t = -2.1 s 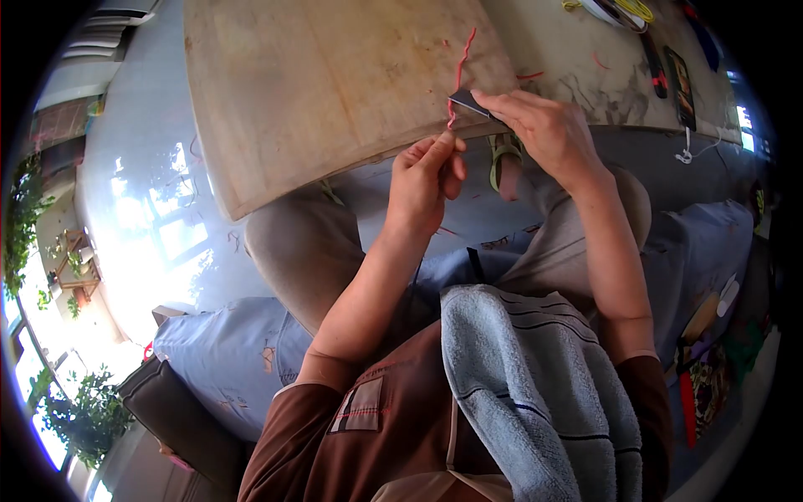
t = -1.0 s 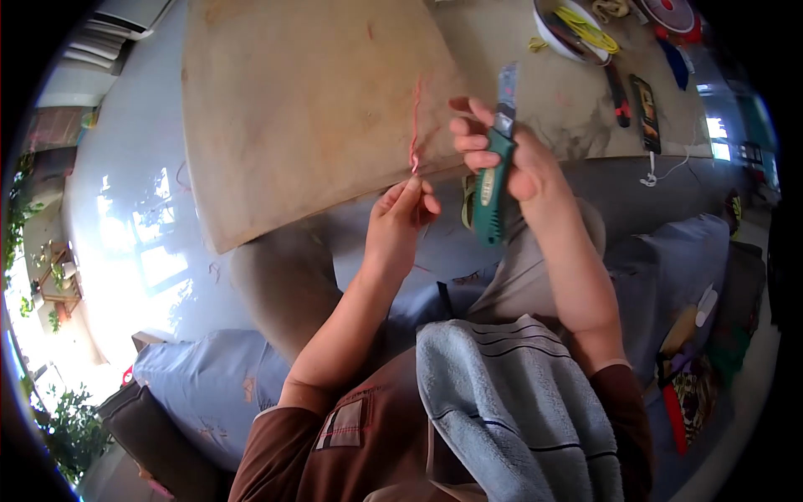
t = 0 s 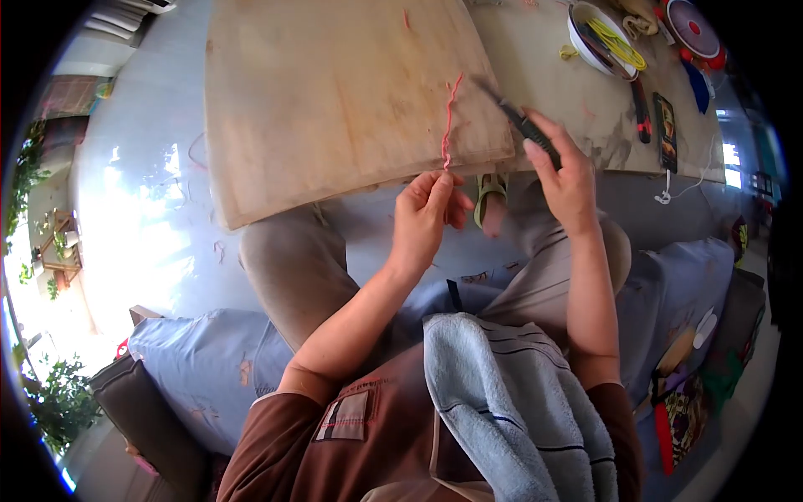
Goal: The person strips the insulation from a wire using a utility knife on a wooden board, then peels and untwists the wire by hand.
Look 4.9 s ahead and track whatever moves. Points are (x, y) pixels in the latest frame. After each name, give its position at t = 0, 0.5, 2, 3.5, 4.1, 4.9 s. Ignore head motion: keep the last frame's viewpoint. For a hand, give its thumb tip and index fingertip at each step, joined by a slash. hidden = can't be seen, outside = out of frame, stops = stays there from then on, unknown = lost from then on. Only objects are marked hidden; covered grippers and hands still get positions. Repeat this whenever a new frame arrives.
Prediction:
green utility knife: (524, 125) (506, 149) (502, 158) (499, 154) (499, 152) (494, 137)
right hand: (528, 141)/(525, 116) (507, 170)/(494, 147) (494, 171)/(487, 155) (492, 165)/(494, 147) (490, 163)/(483, 150) (480, 146)/(475, 132)

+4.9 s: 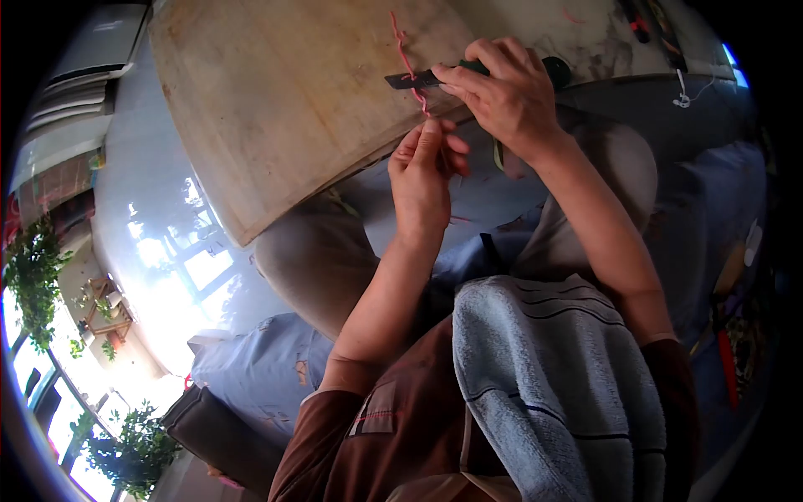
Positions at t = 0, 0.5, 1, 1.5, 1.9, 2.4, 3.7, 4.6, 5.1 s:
red insulated wire: (422, 103) (417, 109) (416, 117) (417, 115) (416, 114) (411, 114) (400, 82) (380, 79) (415, 102)
green utility knife: (469, 70) (468, 90) (478, 91) (472, 86) (470, 85) (472, 87) (453, 48) (441, 17) (489, 71)
left hand: (427, 120)/(451, 125) (427, 124)/(450, 128) (421, 121)/(442, 131) (420, 121)/(438, 130) (414, 123)/(432, 125) (414, 121)/(431, 124) (402, 126)/(448, 132) (387, 103)/(407, 108) (414, 118)/(435, 124)
right hand: (458, 85)/(446, 72) (460, 107)/(444, 93) (474, 107)/(457, 94) (474, 104)/(451, 93) (464, 103)/(451, 90) (463, 100)/(445, 90) (386, 71)/(403, 47) (420, 27)/(434, 9) (481, 92)/(469, 72)

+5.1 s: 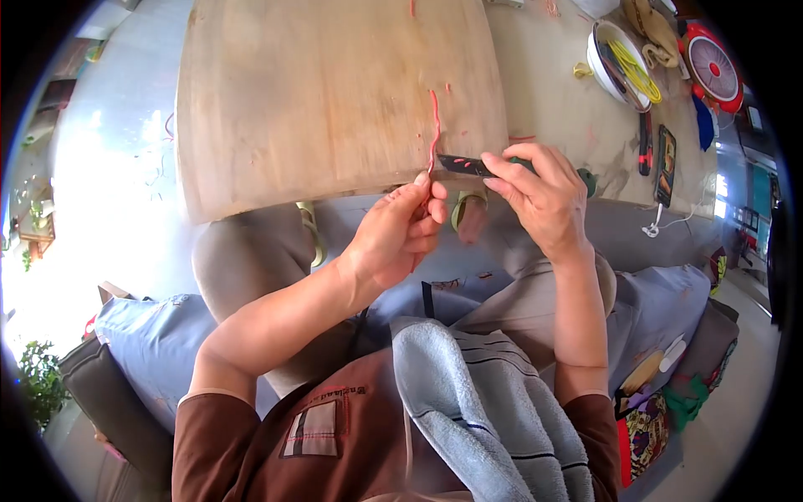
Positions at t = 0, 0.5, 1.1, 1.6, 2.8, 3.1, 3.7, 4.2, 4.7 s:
red insulated wire: (432, 163) (436, 153) (436, 171) (440, 161) (447, 157) (449, 155) (455, 158) (452, 158) (446, 172)
green utility knife: (512, 167) (499, 174) (496, 169) (499, 191) (501, 186) (499, 181) (513, 188) (503, 184) (495, 174)
right hand: (494, 181)/(495, 161) (477, 185)/(476, 171) (479, 178)/(479, 172) (485, 203)/(481, 190) (481, 197)/(484, 185) (481, 194)/(481, 185) (490, 197)/(493, 185) (483, 192)/(485, 181) (475, 189)/(477, 180)

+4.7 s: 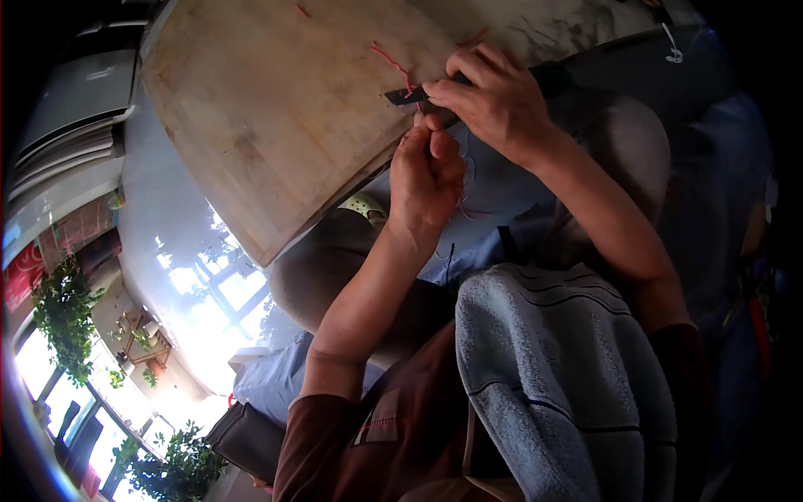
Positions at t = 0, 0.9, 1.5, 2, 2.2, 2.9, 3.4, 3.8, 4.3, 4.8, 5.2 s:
green utility knife: (459, 80) (451, 73) (456, 80) (470, 88) (471, 91) (468, 87) (467, 84) (472, 96) (467, 91) (474, 90) (460, 79)
left hand: (417, 116)/(431, 124) (424, 116)/(437, 120) (427, 113)/(446, 118) (431, 117)/(448, 122) (434, 121)/(447, 123) (436, 121)/(442, 134) (436, 115)/(453, 118) (441, 122)/(449, 130) (442, 120)/(451, 126) (437, 116)/(450, 118) (433, 110)/(450, 115)
right hand: (452, 105)/(447, 96) (446, 81)/(445, 75) (452, 87)/(451, 79) (469, 102)/(458, 92) (468, 110)/(458, 99) (462, 106)/(459, 98) (465, 96)/(464, 87) (467, 110)/(465, 100) (457, 104)/(455, 96) (466, 103)/(457, 92) (451, 92)/(435, 82)

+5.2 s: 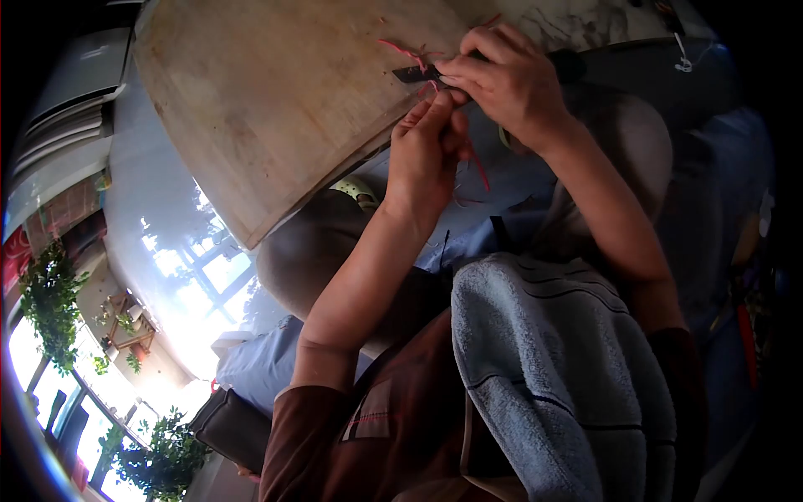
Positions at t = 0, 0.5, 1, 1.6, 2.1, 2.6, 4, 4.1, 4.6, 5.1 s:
red insulated wire: (434, 87) (429, 84) (436, 102) (430, 98) (426, 89) (423, 98) (423, 89) (423, 89) (411, 87) (412, 82)
left hand: (440, 92)/(457, 98) (432, 91)/(450, 94) (434, 109)/(447, 108) (425, 101)/(440, 105) (422, 101)/(442, 106) (422, 102)/(438, 114) (413, 91)/(427, 102) (417, 96)/(436, 105) (420, 106)/(441, 113) (411, 107)/(430, 113)
right hand: (460, 75)/(446, 63) (462, 71)/(449, 59) (461, 70)/(455, 58) (472, 75)/(466, 63) (471, 65)/(467, 53) (470, 89)/(464, 80) (471, 71)/(451, 62) (467, 74)/(449, 63) (463, 90)/(453, 77) (465, 85)/(451, 76)

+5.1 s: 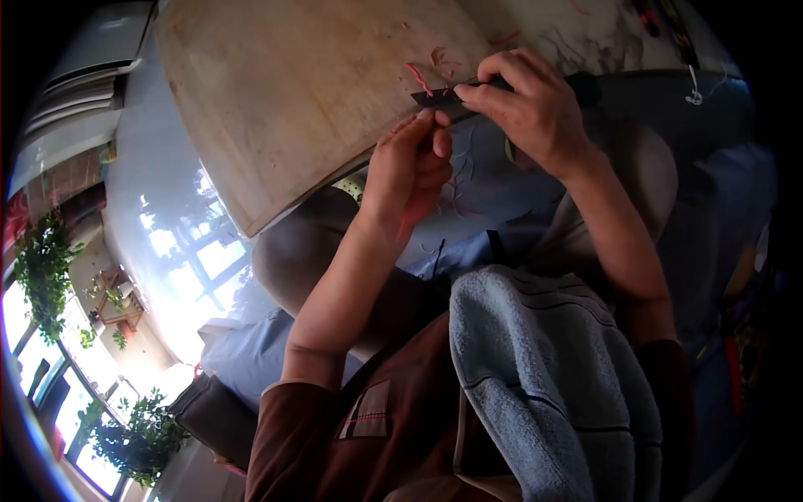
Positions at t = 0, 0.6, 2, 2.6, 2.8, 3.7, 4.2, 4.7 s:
red insulated wire: (428, 92) (409, 104) (374, 99) (375, 102) (379, 94) (381, 79) (389, 98) (393, 83)
green utility knife: (494, 85) (471, 81) (443, 71) (471, 36) (459, 51) (446, 75) (463, 68) (456, 81)
left hand: (424, 115)/(442, 124) (404, 108)/(415, 116) (371, 107)/(385, 111) (363, 112)/(385, 116) (368, 106)/(398, 105) (381, 109)/(403, 116) (380, 108)/(405, 112) (394, 115)/(416, 118)
right hand: (479, 100)/(467, 89) (459, 95)/(445, 84) (428, 95)/(422, 90) (454, 44)/(445, 32) (454, 66)/(433, 53) (444, 84)/(421, 72) (460, 80)/(439, 71) (453, 98)/(433, 89)

